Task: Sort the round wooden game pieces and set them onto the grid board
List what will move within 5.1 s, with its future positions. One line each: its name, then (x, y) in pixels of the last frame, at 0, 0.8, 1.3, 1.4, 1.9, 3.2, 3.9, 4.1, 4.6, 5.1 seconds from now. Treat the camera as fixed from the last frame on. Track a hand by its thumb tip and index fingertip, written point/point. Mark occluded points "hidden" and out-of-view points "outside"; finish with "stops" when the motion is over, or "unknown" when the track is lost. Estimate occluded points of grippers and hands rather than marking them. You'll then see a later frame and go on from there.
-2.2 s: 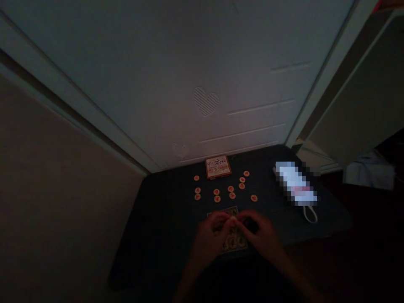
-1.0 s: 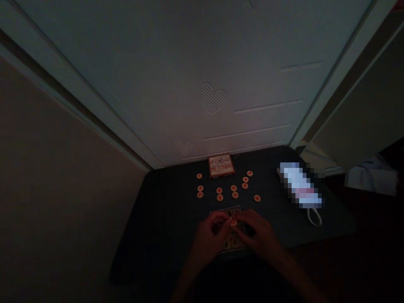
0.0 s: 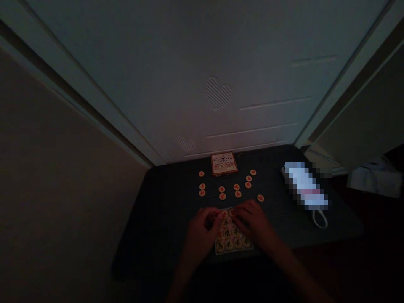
round wooden game piece: (203, 187) (203, 187) (203, 187) (203, 187) (203, 187) (211, 190) (224, 216) (225, 216) (224, 216) (227, 219)
left hand: (221, 215)/(221, 214) (233, 216)/(235, 214) (233, 216)/(235, 214) (233, 216)/(235, 214) (212, 207)/(212, 203) (213, 193)/(212, 186) (228, 218)/(227, 216) (224, 216)/(226, 215) (225, 217)/(228, 213) (231, 223)/(232, 214)
right hand: (235, 219)/(231, 215) (241, 218)/(236, 216) (248, 217)/(244, 214) (249, 217)/(245, 214) (249, 216)/(246, 214) (250, 215)/(246, 215) (251, 214)/(247, 214) (251, 214)/(247, 214) (251, 214)/(247, 213) (245, 221)/(241, 220)

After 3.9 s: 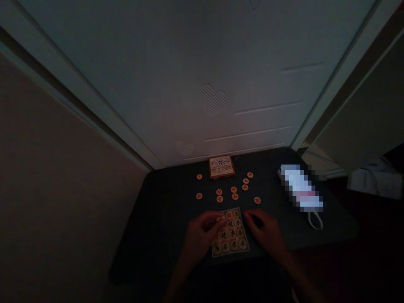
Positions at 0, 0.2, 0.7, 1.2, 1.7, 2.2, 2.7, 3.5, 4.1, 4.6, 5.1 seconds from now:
round wooden game piece: (220, 219) (221, 219) (221, 219) (223, 221) (226, 228) (223, 237) (217, 248) (216, 252) (216, 252) stops
left hand: (224, 220)/(224, 218) (220, 218)/(222, 218) (221, 220)/(224, 215) (226, 226)/(228, 216) (228, 235)/(230, 228) (212, 241)/(211, 235) (214, 252)/(217, 251) (214, 250)/(217, 251) (213, 249)/(217, 251) (213, 248)/(216, 250) (204, 200)/(205, 199)
right hand: (247, 217)/(244, 216) (247, 217)/(243, 216) (248, 216)/(244, 216) (241, 224)/(237, 222) (229, 232)/(228, 225) (226, 239)/(223, 237) (223, 247)/(219, 247) (222, 252)/(217, 253) (222, 253)/(217, 253) (223, 251)/(219, 252) (254, 218)/(252, 217)

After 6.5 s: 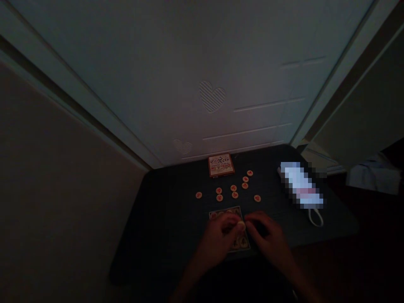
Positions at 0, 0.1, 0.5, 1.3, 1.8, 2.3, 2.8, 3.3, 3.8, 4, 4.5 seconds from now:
round wooden game piece: (241, 225) (240, 223) (239, 225) (237, 224) (238, 215) stops
left hand: (243, 225)/(244, 223) (242, 226)/(243, 223) (241, 227)/(240, 221) (240, 227)/(238, 224) (231, 221)/(232, 215) (232, 219)/(236, 213) (235, 217)/(238, 213) (231, 218)/(232, 211) stops
right hand: (247, 224)/(244, 220) (245, 227)/(242, 223) (243, 234)/(237, 224) (243, 232)/(238, 224) (241, 215)/(240, 214) (237, 213)/(237, 212) (242, 214)/(241, 214) (240, 216)/(238, 209) stops

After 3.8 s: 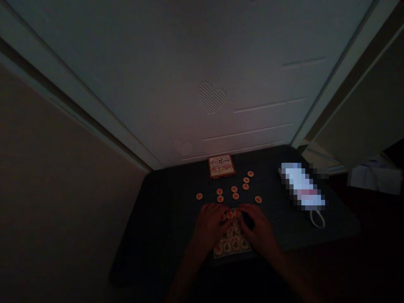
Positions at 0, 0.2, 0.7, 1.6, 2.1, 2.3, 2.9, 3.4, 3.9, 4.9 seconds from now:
round wooden game piece: (199, 196) (199, 196) (199, 196) (199, 196) (199, 197) (202, 199) (203, 201) (213, 215) (223, 222) hidden
left hand: (232, 220)/(232, 215) (232, 220)/(232, 215) (232, 221)/(231, 214) (199, 206)/(200, 203) (202, 201)/(200, 193) (204, 201)/(204, 195) (205, 203)/(205, 196) (214, 219)/(216, 211) (224, 224)/(228, 221) (231, 240)/(233, 240)
right hand: (240, 218)/(237, 211) (240, 219)/(236, 212) (240, 220)/(237, 212) (259, 206)/(257, 202) (257, 204)/(258, 199) (257, 204)/(257, 199) (257, 205)/(255, 200) (260, 205)/(257, 201) (260, 205)/(257, 203) (256, 212)/(252, 209)

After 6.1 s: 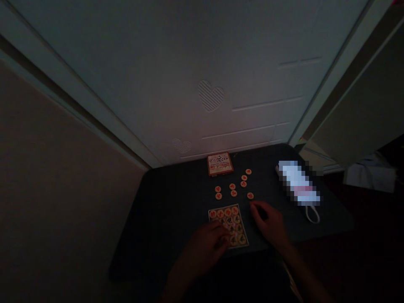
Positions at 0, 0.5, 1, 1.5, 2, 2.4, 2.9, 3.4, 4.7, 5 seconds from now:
round wooden game piece: (248, 172) (248, 172) (248, 172) (247, 172) (248, 172) (249, 171) (250, 173) (241, 212) (226, 230) (226, 230)
left hand: (228, 242)/(233, 243) (226, 238)/(232, 239) (207, 206)/(209, 204) (208, 209)/(211, 209) (208, 209)/(210, 210) (208, 209)/(211, 210) (208, 209)/(211, 209) (204, 208)/(207, 207) (224, 232)/(225, 229) (222, 231)/(225, 227)
right hand: (253, 208)/(250, 206) (253, 208)/(250, 206) (254, 207)/(251, 204) (249, 173)/(249, 171) (248, 175)/(248, 172) (249, 175)/(248, 172) (249, 177)/(250, 173) (239, 217)/(237, 208) (229, 239)/(224, 227) (229, 238)/(223, 227)

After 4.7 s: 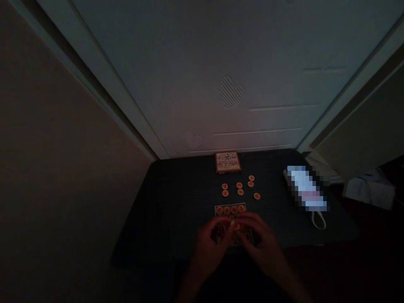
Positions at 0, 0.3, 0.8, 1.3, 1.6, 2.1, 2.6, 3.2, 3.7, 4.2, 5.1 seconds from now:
round wooden game piece: (235, 226) (235, 226) (234, 221) (231, 220) stops
left hand: (233, 227)/(233, 225) (231, 226)/(233, 223) (211, 214)/(212, 213) (213, 218)/(214, 216) (211, 218)/(213, 216) (212, 218)/(214, 217) (211, 218)/(213, 216) (211, 218)/(213, 216) (212, 217)/(214, 216) (211, 217)/(213, 217) (223, 192)/(225, 190)
right hand: (238, 234)/(234, 223) (237, 234)/(233, 222) (237, 228)/(235, 221) (234, 227)/(232, 221) (233, 227)/(231, 223) (233, 227)/(229, 224) (234, 226)/(229, 223) (234, 225)/(229, 224) (233, 226)/(226, 222) (236, 225)/(230, 222) (263, 210)/(259, 207)

